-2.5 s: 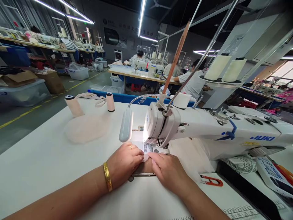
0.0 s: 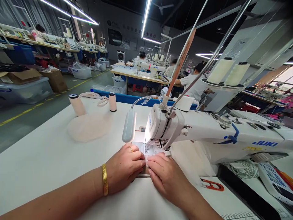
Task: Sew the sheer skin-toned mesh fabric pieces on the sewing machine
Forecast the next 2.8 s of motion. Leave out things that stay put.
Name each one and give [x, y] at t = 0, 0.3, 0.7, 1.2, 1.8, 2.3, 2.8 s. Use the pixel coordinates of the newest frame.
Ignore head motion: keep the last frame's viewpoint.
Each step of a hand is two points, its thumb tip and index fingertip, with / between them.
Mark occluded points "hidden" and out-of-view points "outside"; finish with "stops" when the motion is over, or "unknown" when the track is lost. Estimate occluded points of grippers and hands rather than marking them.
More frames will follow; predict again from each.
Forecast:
sheer skin-toned mesh piece: [146, 163] [147, 160] [147, 156] [147, 152] [143, 150] [130, 152] outside
left hand: [142, 163]/[147, 167] [142, 161]/[148, 164] [141, 155]/[145, 160] [142, 153]/[146, 156] [146, 132]/[143, 128] [126, 127]/[121, 129] [79, 203]/[82, 199]
right hand: [152, 168]/[147, 170] [154, 165]/[148, 170] [154, 161]/[147, 163] [155, 159]/[146, 158] [155, 158]/[146, 153] [149, 171]/[136, 169] [70, 218]/[78, 178]

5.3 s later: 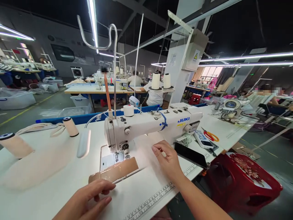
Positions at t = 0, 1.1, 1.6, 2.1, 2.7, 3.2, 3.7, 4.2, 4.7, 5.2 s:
sheer skin-toned mesh piece: [133, 171] [104, 216] [101, 210] [110, 190] [115, 192] [116, 192] [119, 190] [119, 191] [118, 195] [118, 190]
left hand: [112, 195]/[116, 186] [111, 185]/[112, 179] [102, 180]/[103, 179] [109, 187]/[108, 178] [113, 175]/[105, 184] [115, 174]/[114, 183] [116, 173]/[113, 174] [115, 174]/[111, 178] [113, 170]/[113, 177] [113, 170]/[114, 181]
right hand: [154, 147]/[152, 152] [103, 200]/[105, 187] [103, 191]/[107, 194] [116, 184]/[122, 188] [113, 176]/[116, 176] [116, 174]/[117, 176] [117, 172]/[119, 175] [119, 173]/[121, 176] [123, 168]/[122, 172] [126, 167]/[120, 174]

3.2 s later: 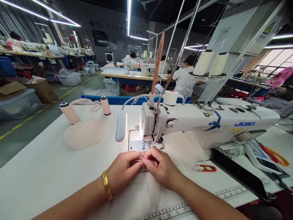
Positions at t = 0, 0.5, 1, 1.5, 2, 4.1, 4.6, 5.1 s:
sheer skin-toned mesh piece: [146, 178] [149, 178] [148, 179] [145, 180] [145, 176] [144, 162] [146, 155] [146, 154]
left hand: [145, 161]/[142, 168] [147, 160]/[142, 160] [145, 160]/[140, 163] [141, 155]/[141, 161] [142, 155]/[141, 165] [139, 191]/[139, 171] [136, 160]/[139, 163] [140, 156]/[139, 164]
right hand: [145, 161]/[147, 163] [147, 159]/[149, 163] [148, 160]/[150, 163] [150, 155]/[150, 159] [153, 156]/[146, 160] [151, 187]/[148, 170] [153, 157]/[151, 160] [151, 154]/[148, 158]

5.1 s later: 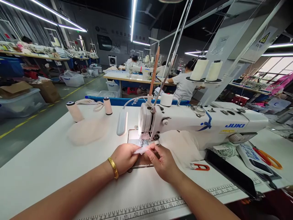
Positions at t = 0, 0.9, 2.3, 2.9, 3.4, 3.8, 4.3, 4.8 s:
sheer skin-toned mesh piece: [143, 150] [142, 157] [144, 151] [142, 155] [143, 157] [143, 156] [142, 154] [142, 153]
left hand: [138, 153]/[137, 160] [136, 158]/[141, 165] [134, 154]/[141, 156] [134, 156]/[143, 160] [135, 157]/[142, 162] [136, 158]/[142, 164] [136, 155]/[142, 159] [136, 151]/[140, 157]
right hand: [148, 150]/[145, 154] [149, 166]/[146, 166] [149, 150]/[144, 152] [151, 161]/[149, 166] [151, 160]/[150, 166] [150, 160]/[146, 164] [151, 157]/[145, 160] [151, 155]/[144, 156]

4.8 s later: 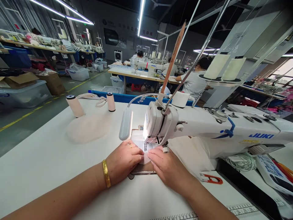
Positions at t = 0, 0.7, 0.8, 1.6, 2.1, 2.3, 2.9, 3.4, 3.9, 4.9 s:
sheer skin-toned mesh piece: [146, 157] [145, 151] [145, 151] [147, 167] [148, 164] [148, 163] [146, 160] [146, 156] [146, 149] [129, 166]
left hand: [139, 155]/[144, 162] [140, 153]/[141, 155] [140, 154]/[141, 152] [143, 162]/[146, 167] [143, 159]/[146, 163] [143, 160]/[146, 165] [140, 161]/[146, 168] [137, 159]/[144, 165] [141, 152]/[145, 155] [120, 156]/[119, 157]
right hand: [155, 160]/[148, 161] [155, 157]/[146, 153] [155, 157]/[146, 154] [157, 164]/[155, 168] [158, 161]/[151, 161] [157, 163]/[148, 161] [156, 165]/[148, 165] [155, 164]/[146, 164] [157, 156]/[147, 152] [139, 177]/[131, 176]

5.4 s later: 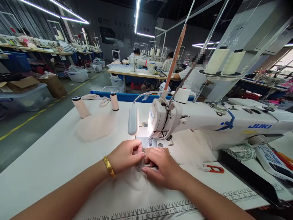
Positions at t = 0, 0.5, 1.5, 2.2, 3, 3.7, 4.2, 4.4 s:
sheer skin-toned mesh piece: [139, 169] [145, 164] [146, 165] [147, 166] [149, 169] [148, 170] [149, 172] [150, 172]
left hand: [145, 155]/[139, 156] [147, 151]/[142, 152] [154, 158]/[143, 161] [153, 155]/[144, 162] [155, 157]/[151, 164] [156, 160]/[150, 157] [150, 154]/[144, 159] [147, 152]/[146, 154]
right hand: [143, 169]/[151, 167] [153, 154]/[158, 163] [149, 158]/[152, 166] [151, 158]/[154, 164] [155, 155]/[157, 161] [154, 156]/[155, 160] [155, 154]/[157, 158] [155, 153]/[157, 157]

